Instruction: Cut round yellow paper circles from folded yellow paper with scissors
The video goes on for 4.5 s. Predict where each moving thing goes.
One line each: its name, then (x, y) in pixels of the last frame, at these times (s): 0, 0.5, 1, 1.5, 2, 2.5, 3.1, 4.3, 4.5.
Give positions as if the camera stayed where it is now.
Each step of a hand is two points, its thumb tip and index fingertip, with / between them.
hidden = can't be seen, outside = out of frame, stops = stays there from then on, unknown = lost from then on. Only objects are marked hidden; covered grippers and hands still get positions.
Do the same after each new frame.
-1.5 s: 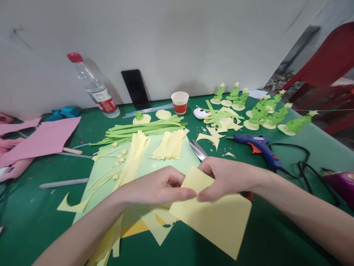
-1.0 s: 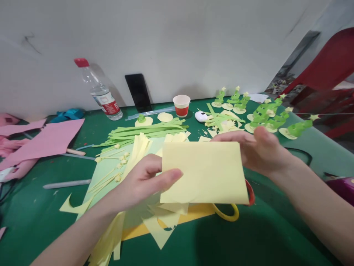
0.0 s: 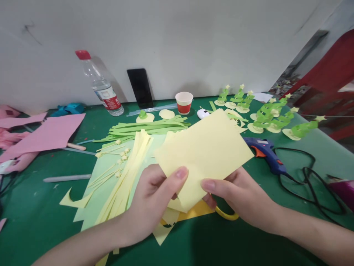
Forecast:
folded yellow paper: (204, 157) (202, 161) (203, 163) (208, 167) (209, 168) (208, 166) (201, 167) (199, 167) (201, 175)
left hand: (188, 168)/(193, 200) (185, 162)/(182, 188) unknown
right hand: (193, 184)/(196, 194) (200, 190)/(213, 199) (195, 188)/(195, 187) (196, 185)/(186, 180) (196, 186)/(200, 184) (196, 183)/(198, 182) (197, 167)/(190, 161) (194, 169)/(188, 156) (196, 175)/(192, 162)

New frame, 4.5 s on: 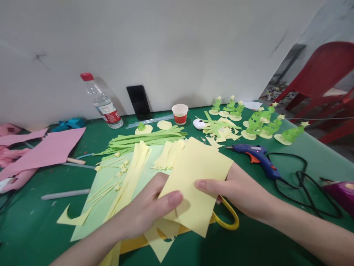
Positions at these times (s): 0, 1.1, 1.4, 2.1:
folded yellow paper: (196, 185) (199, 190) (196, 190) (173, 168)
right hand: (191, 185)/(188, 173) (198, 193)/(191, 184) (194, 189)/(193, 184) (197, 200)/(206, 205)

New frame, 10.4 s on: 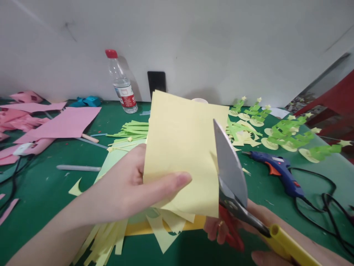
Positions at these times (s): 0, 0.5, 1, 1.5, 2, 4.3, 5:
folded yellow paper: (185, 155) (190, 163) (190, 163) (187, 164) (191, 169) (191, 183) (190, 189)
scissors with red and yellow handles: (235, 205) (237, 206) (235, 204) (232, 206) (236, 210) (235, 208) (233, 213)
left hand: (188, 181)/(198, 178) (192, 188)/(219, 184) (193, 186)/(192, 189) (190, 187)/(199, 195) (192, 197)/(193, 206) (189, 199)/(175, 212) (183, 205)/(193, 215)
right hand: (238, 259)/(217, 231) (226, 235)/(217, 224) (228, 244)/(204, 205) (230, 242)/(216, 238) (235, 242)/(220, 224) (233, 239)/(214, 210) (226, 238)/(211, 230)

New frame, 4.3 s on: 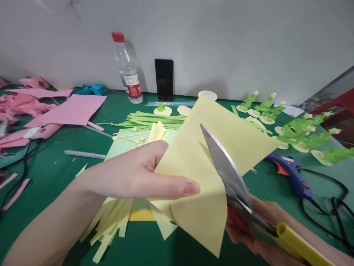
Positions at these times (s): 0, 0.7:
left hand: (200, 190)/(184, 202) (193, 196)/(203, 207)
right hand: (236, 233)/(218, 204) (230, 232)/(215, 223)

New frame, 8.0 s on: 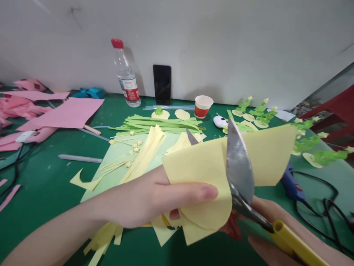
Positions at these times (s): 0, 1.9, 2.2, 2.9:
folded yellow paper: hidden hidden (189, 176) (116, 85)
scissors with red and yellow handles: hidden (236, 200) (249, 189) (297, 149)

